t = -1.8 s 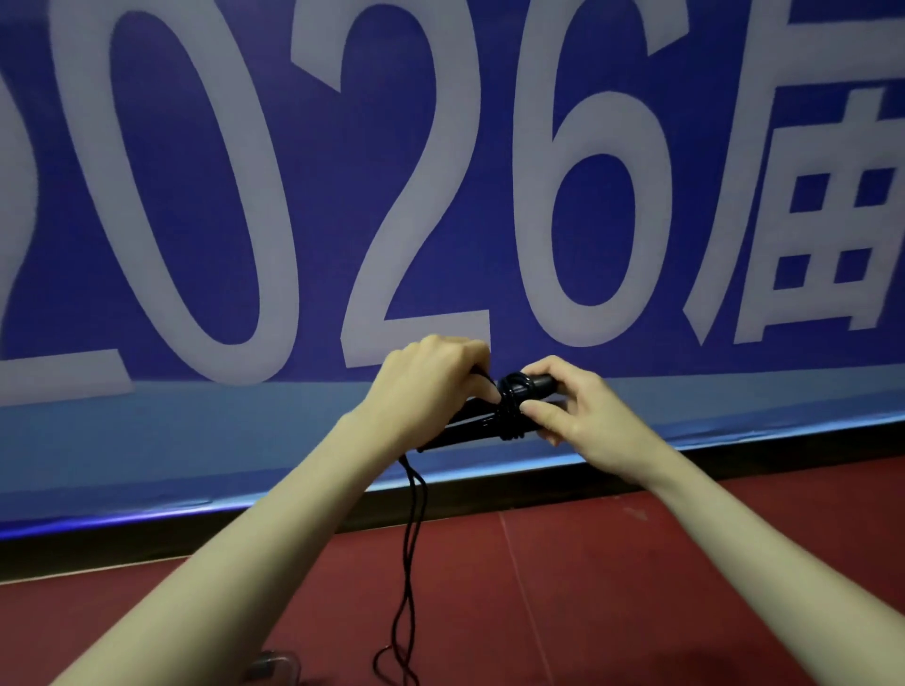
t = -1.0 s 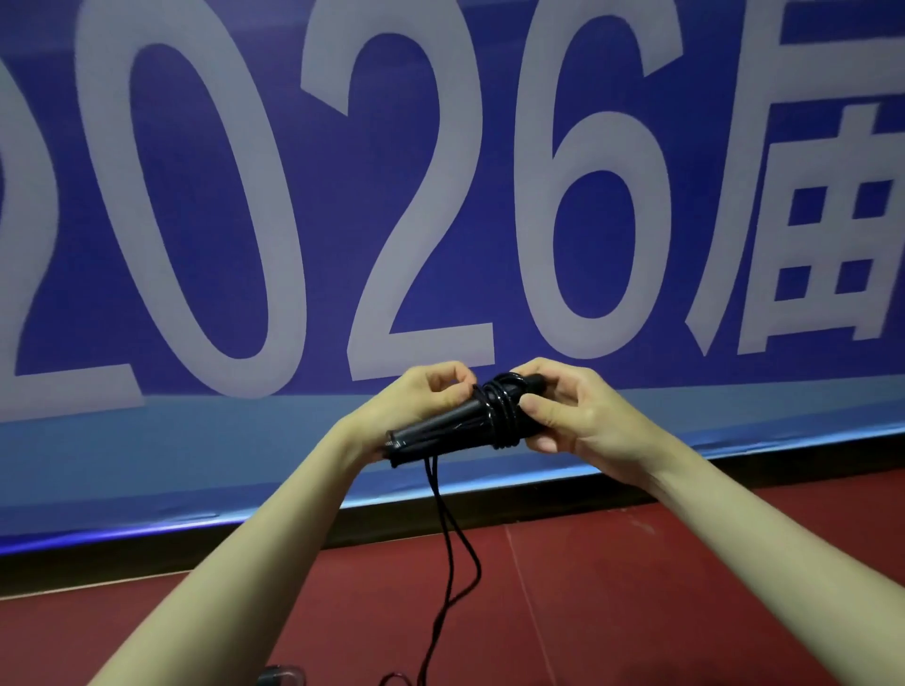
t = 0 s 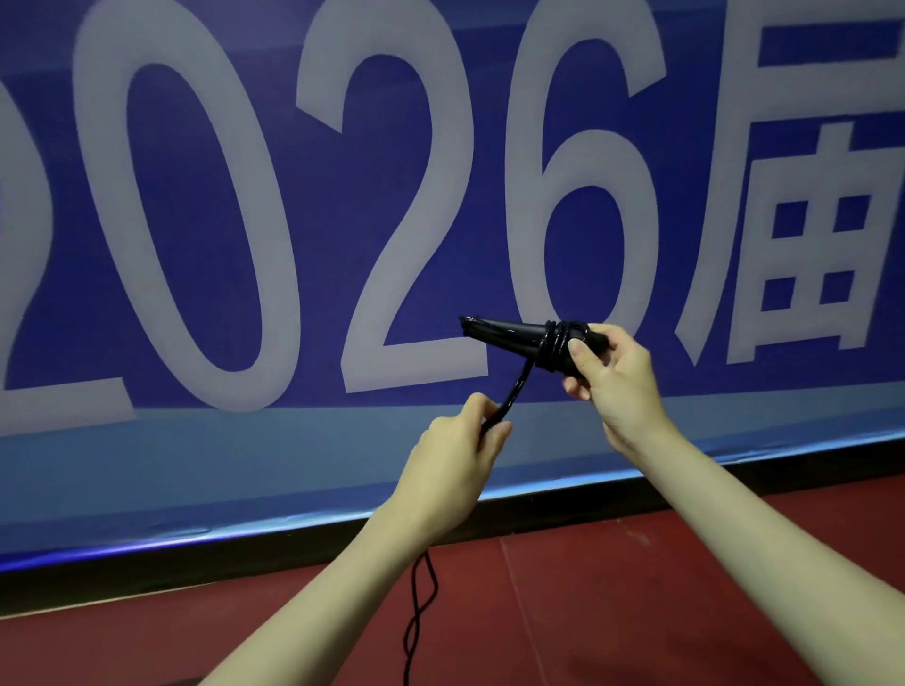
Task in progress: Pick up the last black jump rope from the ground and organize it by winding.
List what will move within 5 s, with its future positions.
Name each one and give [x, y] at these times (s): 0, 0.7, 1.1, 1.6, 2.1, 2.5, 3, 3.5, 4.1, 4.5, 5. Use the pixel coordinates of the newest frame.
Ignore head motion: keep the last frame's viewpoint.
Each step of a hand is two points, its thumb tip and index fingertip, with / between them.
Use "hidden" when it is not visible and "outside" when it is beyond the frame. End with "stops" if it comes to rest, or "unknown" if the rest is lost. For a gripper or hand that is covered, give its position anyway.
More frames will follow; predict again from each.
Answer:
black jump rope: [543, 345] [497, 406] [492, 421] [482, 377] [538, 338] [525, 361] [496, 391] [483, 405] [487, 363] [463, 375] [453, 395]
left hand: [505, 418]/[494, 419] [490, 353]/[471, 365] [494, 379]/[475, 405] [464, 382]/[463, 395] [487, 410]/[485, 444] [502, 404]/[477, 410] [476, 344]/[469, 361] [470, 373]/[464, 377] [477, 380]/[479, 366] [436, 344]/[449, 372] [439, 365]/[456, 387]
right hand: [573, 342]/[571, 333] [527, 399]/[524, 384] [530, 409]/[526, 394] [531, 369]/[511, 362] [577, 339]/[572, 332] [556, 362]/[562, 345] [527, 386]/[525, 367] [533, 388]/[520, 377] [536, 358]/[528, 345] [505, 381]/[503, 373] [487, 395]/[485, 394]

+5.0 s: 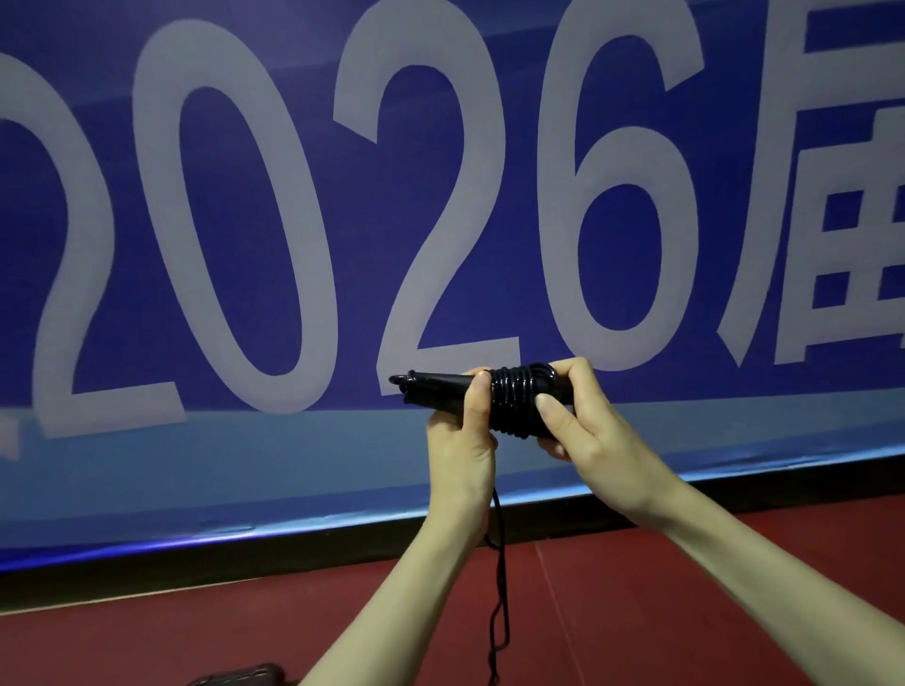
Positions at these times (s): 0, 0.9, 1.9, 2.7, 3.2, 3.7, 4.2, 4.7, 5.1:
black jump rope: [499, 397] [522, 406] [517, 425] [528, 427] [522, 440] [536, 445] [521, 475] [534, 410] [548, 415]
left hand: [485, 368]/[502, 390] [506, 382]/[514, 403] [475, 413]/[476, 424] [500, 411]/[492, 425] [499, 413]/[485, 421] [505, 414]/[498, 448] [516, 406]/[523, 417] [532, 446]/[538, 470] [538, 431]/[519, 421]
right hand: [533, 397]/[532, 396] [533, 447]/[536, 382] [524, 462]/[504, 382] [538, 460]/[536, 403] [536, 425]/[533, 405] [583, 380]/[564, 421] [555, 408]/[548, 450] [585, 371]/[565, 397] [597, 363]/[587, 391]

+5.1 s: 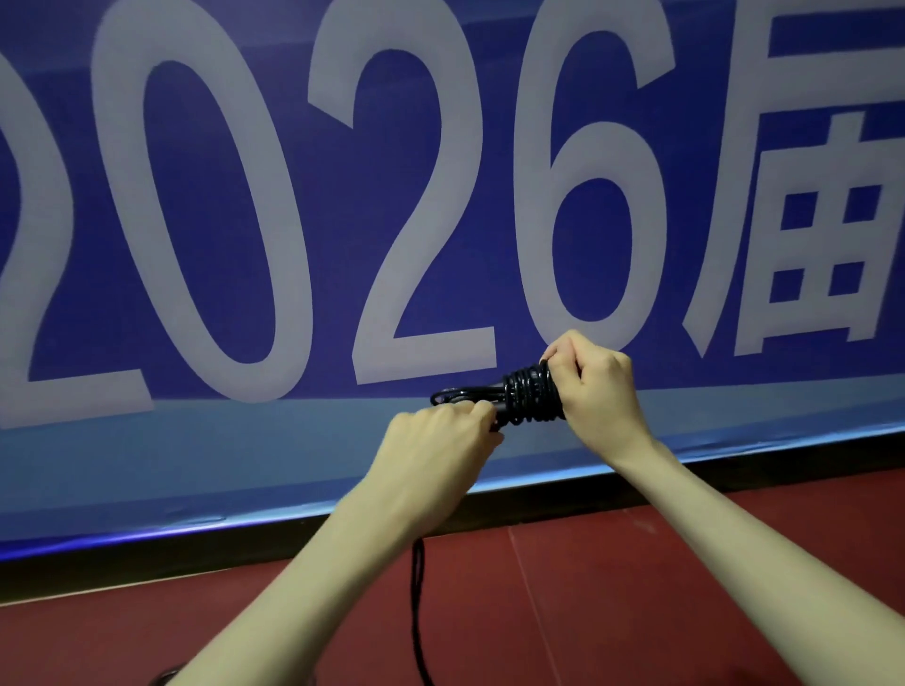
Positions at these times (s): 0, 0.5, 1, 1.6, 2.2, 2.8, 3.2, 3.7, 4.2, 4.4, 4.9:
black jump rope: [516, 397] [521, 435] [518, 412] [495, 407] [504, 419] [521, 420] [526, 422] [527, 428] [528, 439] [531, 440] [544, 405]
left hand: [505, 412]/[488, 404] [518, 466]/[476, 429] [488, 368]/[485, 395] [461, 361]/[474, 397] [477, 392]/[528, 456] [496, 422]/[497, 420] [486, 426]/[489, 418] [493, 407]/[494, 411] [512, 415]/[469, 443] [505, 414]/[478, 457] [517, 414]/[510, 456]
right hand: [563, 348]/[553, 375] [542, 368]/[535, 401] [564, 363]/[545, 389] [572, 359]/[537, 381] [556, 367]/[540, 387] [555, 369]/[552, 391] [553, 370]/[554, 397] [552, 375]/[551, 403] [569, 379]/[555, 415] [577, 384]/[559, 412] [602, 362]/[575, 385]

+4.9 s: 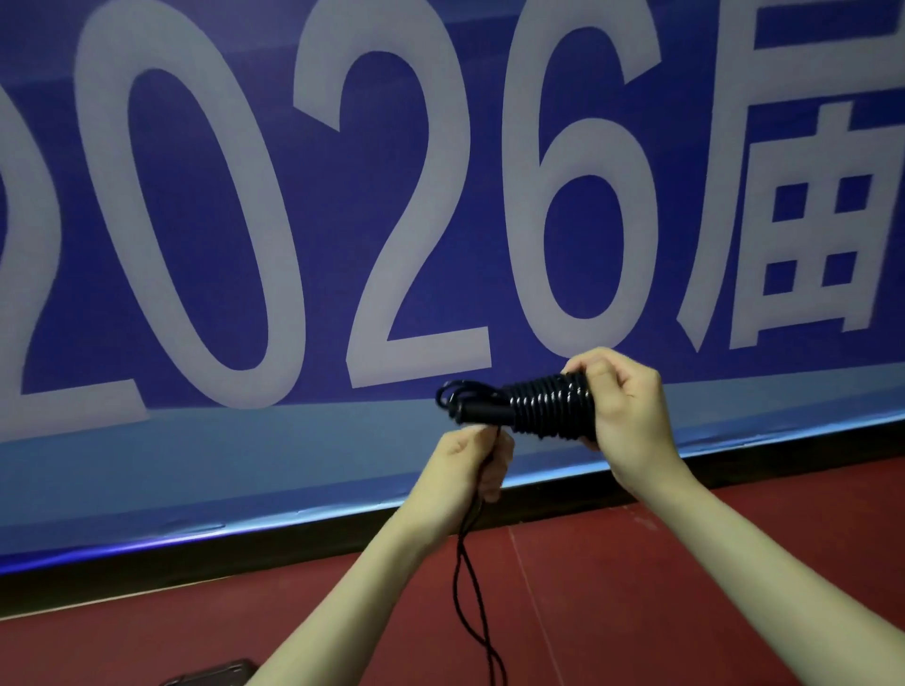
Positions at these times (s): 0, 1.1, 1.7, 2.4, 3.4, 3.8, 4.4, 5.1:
black jump rope: [532, 406] [534, 442] [533, 437] [560, 361] [530, 411] [541, 431] [546, 405] [536, 428]
left hand: [506, 416]/[499, 459] [486, 423]/[481, 431] [505, 412]/[489, 445] [498, 428]/[525, 468] [494, 379]/[474, 389] [498, 400]/[492, 414] [489, 414]/[480, 462] [496, 463]/[474, 467]
right hand: [588, 362]/[562, 386] [566, 385]/[570, 418] [589, 362]/[564, 399] [621, 338]/[597, 356] [575, 350]/[567, 381] [576, 364]/[568, 402] [596, 369]/[577, 393] [578, 381]/[575, 409]

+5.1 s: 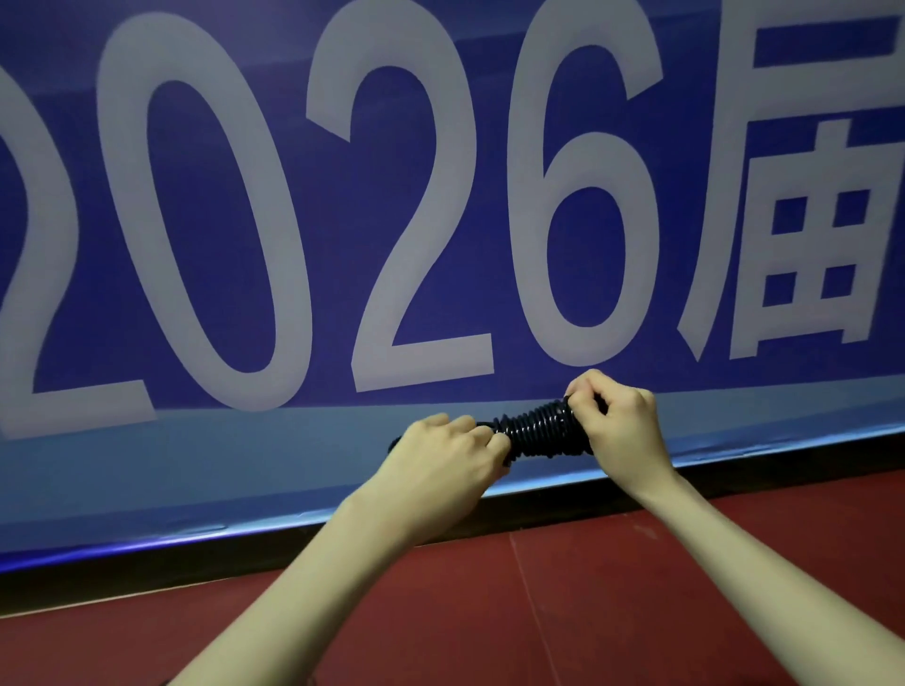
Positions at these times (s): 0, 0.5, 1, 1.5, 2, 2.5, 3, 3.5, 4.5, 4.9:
black jump rope: [539, 431] [555, 461] [547, 427] [539, 410] [550, 390] [506, 405] [522, 401] [489, 438] [484, 434] [500, 448]
left hand: [500, 465]/[479, 468] [511, 481]/[483, 463] [483, 380]/[477, 415] [468, 392]/[478, 405] [479, 378]/[507, 385] [448, 380]/[459, 356] [473, 358]/[479, 352] [430, 378]/[436, 365] [418, 373]/[423, 364] [420, 403]/[436, 400]
right hand: [580, 386]/[577, 414] [572, 397]/[568, 432] [572, 394]/[557, 412] [589, 397]/[574, 409] [630, 356]/[596, 365] [510, 444]/[510, 368] [522, 427]/[497, 344] [484, 469]/[465, 381] [484, 470]/[449, 374] [513, 487]/[458, 395]

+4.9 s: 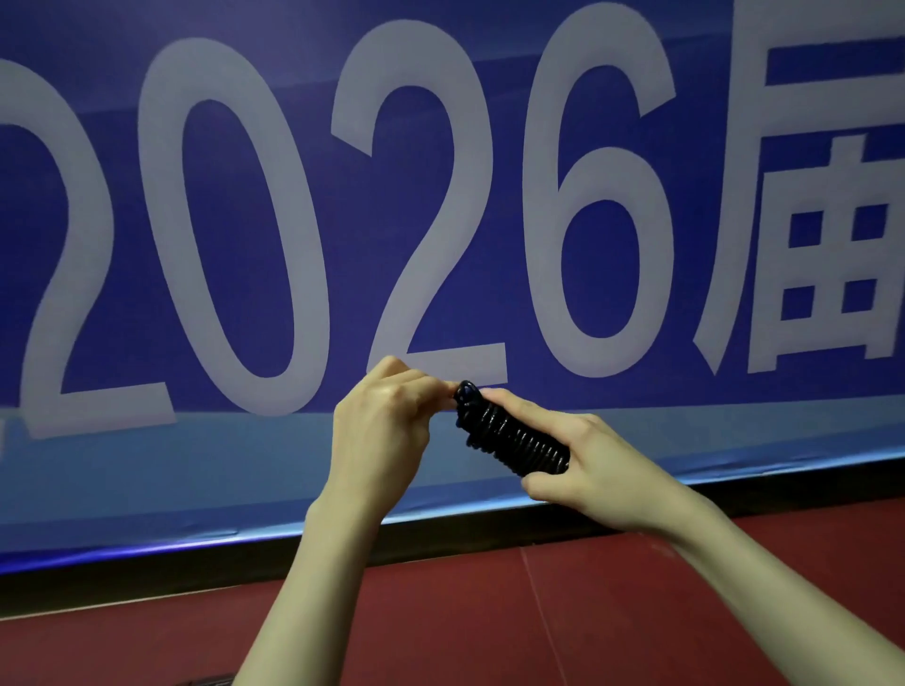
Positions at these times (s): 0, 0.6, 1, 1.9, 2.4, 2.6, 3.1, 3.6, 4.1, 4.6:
black jump rope: [519, 440] [526, 434] [526, 444] [545, 455] [540, 471] [538, 467] [544, 447] [541, 433] [550, 442] [538, 452]
left hand: [440, 395]/[456, 392] [467, 392]/[468, 377] [463, 380]/[468, 360] [480, 423]/[474, 390] [474, 434]/[463, 419] [472, 426]/[464, 410] [479, 394]/[478, 388] [482, 390]/[479, 383] [485, 406]/[490, 398] [478, 428]/[493, 410]
right hand: [531, 479]/[478, 385] [533, 472]/[486, 379] [516, 471]/[491, 374] [561, 491]/[490, 403] [550, 508]/[485, 408] [546, 503]/[488, 401] [541, 487]/[496, 384] [552, 477]/[510, 371] [568, 479]/[517, 382] [568, 487]/[504, 394]

